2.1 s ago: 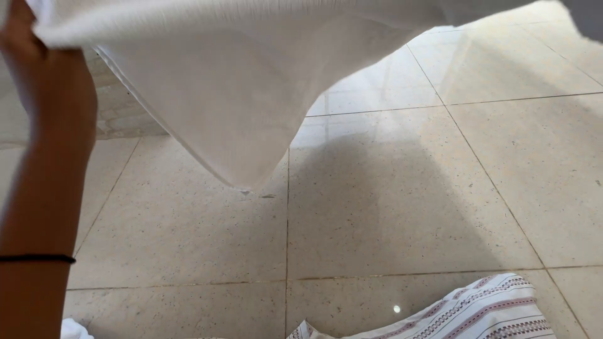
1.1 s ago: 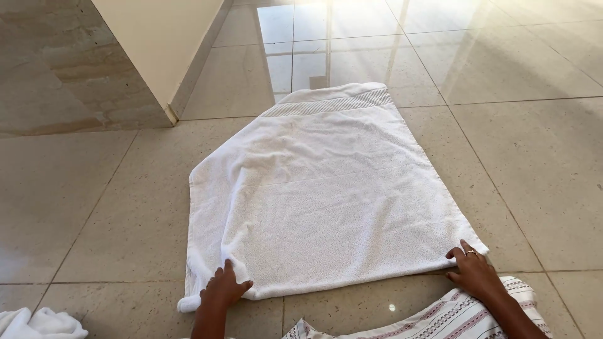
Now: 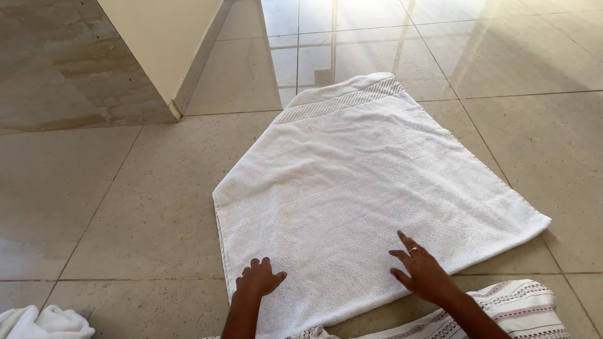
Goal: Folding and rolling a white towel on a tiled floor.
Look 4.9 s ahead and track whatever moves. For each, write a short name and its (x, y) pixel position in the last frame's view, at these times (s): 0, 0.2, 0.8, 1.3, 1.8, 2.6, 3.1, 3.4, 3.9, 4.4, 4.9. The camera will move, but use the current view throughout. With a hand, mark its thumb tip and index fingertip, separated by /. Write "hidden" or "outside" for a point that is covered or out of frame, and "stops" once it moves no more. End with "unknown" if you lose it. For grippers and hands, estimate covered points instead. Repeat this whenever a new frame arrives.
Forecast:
white towel: (353, 202) (353, 202) (358, 203) (390, 210) (384, 213) (382, 210) (386, 209) (388, 214) (387, 219) stops
left hand: (284, 278)/(264, 266) (274, 283)/(252, 271) (247, 257)/(235, 265) (309, 301)/(332, 290) (259, 268)/(251, 266) (278, 290)/(284, 272) (264, 263)/(260, 259) (240, 264)/(235, 265) (260, 288)/(252, 266) (245, 268)/(241, 260) (249, 266)/(243, 248)
right hand: (394, 272)/(393, 253) (363, 305)/(364, 272) (366, 309)/(370, 279) (414, 271)/(407, 267) (385, 284)/(395, 267) (399, 245)/(397, 229) (430, 227)/(428, 219) (423, 268)/(421, 253) (416, 290)/(418, 253) (443, 268)/(465, 263) (460, 259)/(440, 262)

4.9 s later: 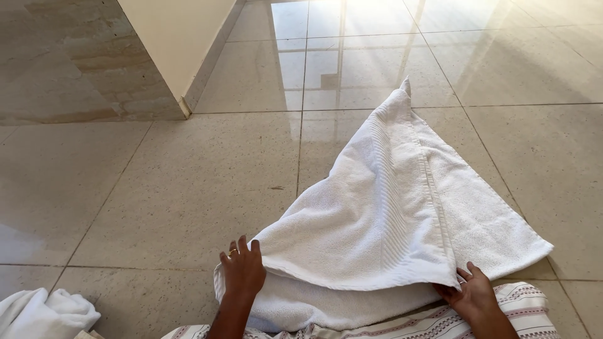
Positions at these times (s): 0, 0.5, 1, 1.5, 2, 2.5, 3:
white towel: (391, 221) (378, 220) (386, 220) stops
left hand: (256, 262)/(251, 245) (422, 301)/(419, 265) (403, 253)/(401, 248) (414, 253)/(412, 251) (413, 256)/(412, 250) (423, 270)/(427, 263) (424, 276)/(426, 264)
right hand: (465, 264)/(445, 266) (432, 270)/(428, 263) (430, 273)/(430, 266) (433, 272)/(433, 264) (437, 272)/(437, 263) (439, 274)/(436, 263) (437, 278)/(433, 265)

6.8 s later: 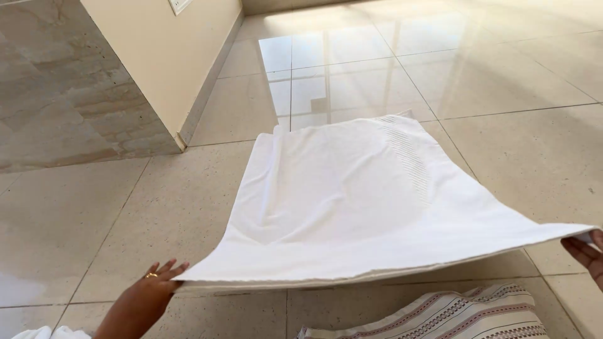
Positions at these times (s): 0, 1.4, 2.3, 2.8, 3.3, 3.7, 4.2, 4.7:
white towel: (349, 202) (362, 213) (361, 216) (365, 242) (357, 221) (352, 220) (349, 216) (359, 233)
left hand: (171, 285)/(187, 277) (244, 272)/(221, 278) (207, 262)/(205, 275) (170, 266)/(180, 269) (222, 265)/(197, 276) (223, 284)/(204, 289) (220, 262)/(218, 286) (207, 284)/(207, 298)

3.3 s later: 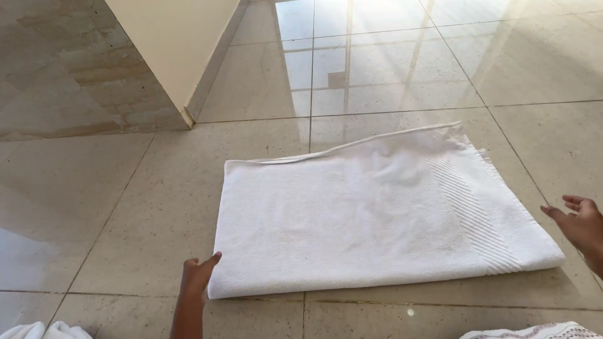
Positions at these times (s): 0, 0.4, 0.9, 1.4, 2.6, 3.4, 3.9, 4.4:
white towel: (367, 217) (362, 215) (359, 211) (368, 228) (368, 244) (370, 235) (369, 240) (376, 239)
left hand: (221, 257)/(196, 265) (222, 274)/(202, 277) (220, 252)/(217, 276) (206, 272)/(206, 286) unknown
right hand: (543, 207)/(576, 201) (525, 251)/(561, 239) (520, 229)/(537, 226) (552, 264)/(555, 267) (513, 227)/(528, 245) (499, 188)/(507, 197) (506, 208)/(523, 202) (481, 264)/(501, 238)

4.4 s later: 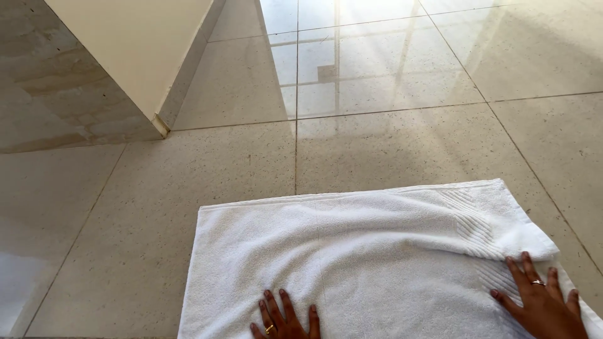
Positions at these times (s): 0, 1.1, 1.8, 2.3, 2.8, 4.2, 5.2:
white towel: (372, 273) (357, 281) (353, 304) (331, 152) (363, 233) (391, 237) (383, 253)
right hand: (492, 293)/(513, 260) (589, 324)/(584, 331) unknown

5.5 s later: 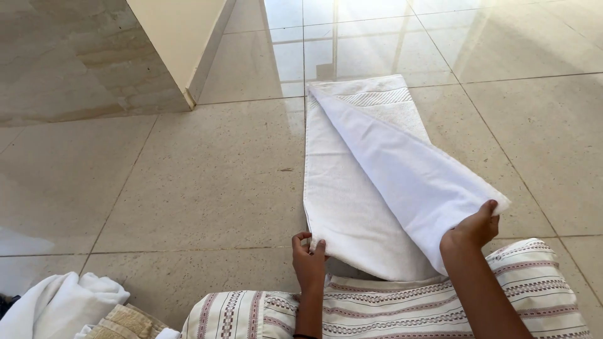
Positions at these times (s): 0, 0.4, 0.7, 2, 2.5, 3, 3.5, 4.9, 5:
white towel: (382, 179) (377, 177) (376, 176) (362, 59) (359, 122) (347, 160) (339, 183) (346, 189) (348, 189)
left hand: (323, 240)/(313, 236) (321, 242)/(328, 250) (321, 237)/(331, 251) outside outside unknown
right hand: (488, 201)/(474, 196) (341, 257)/(335, 239) (338, 257)/(331, 237) outside unknown

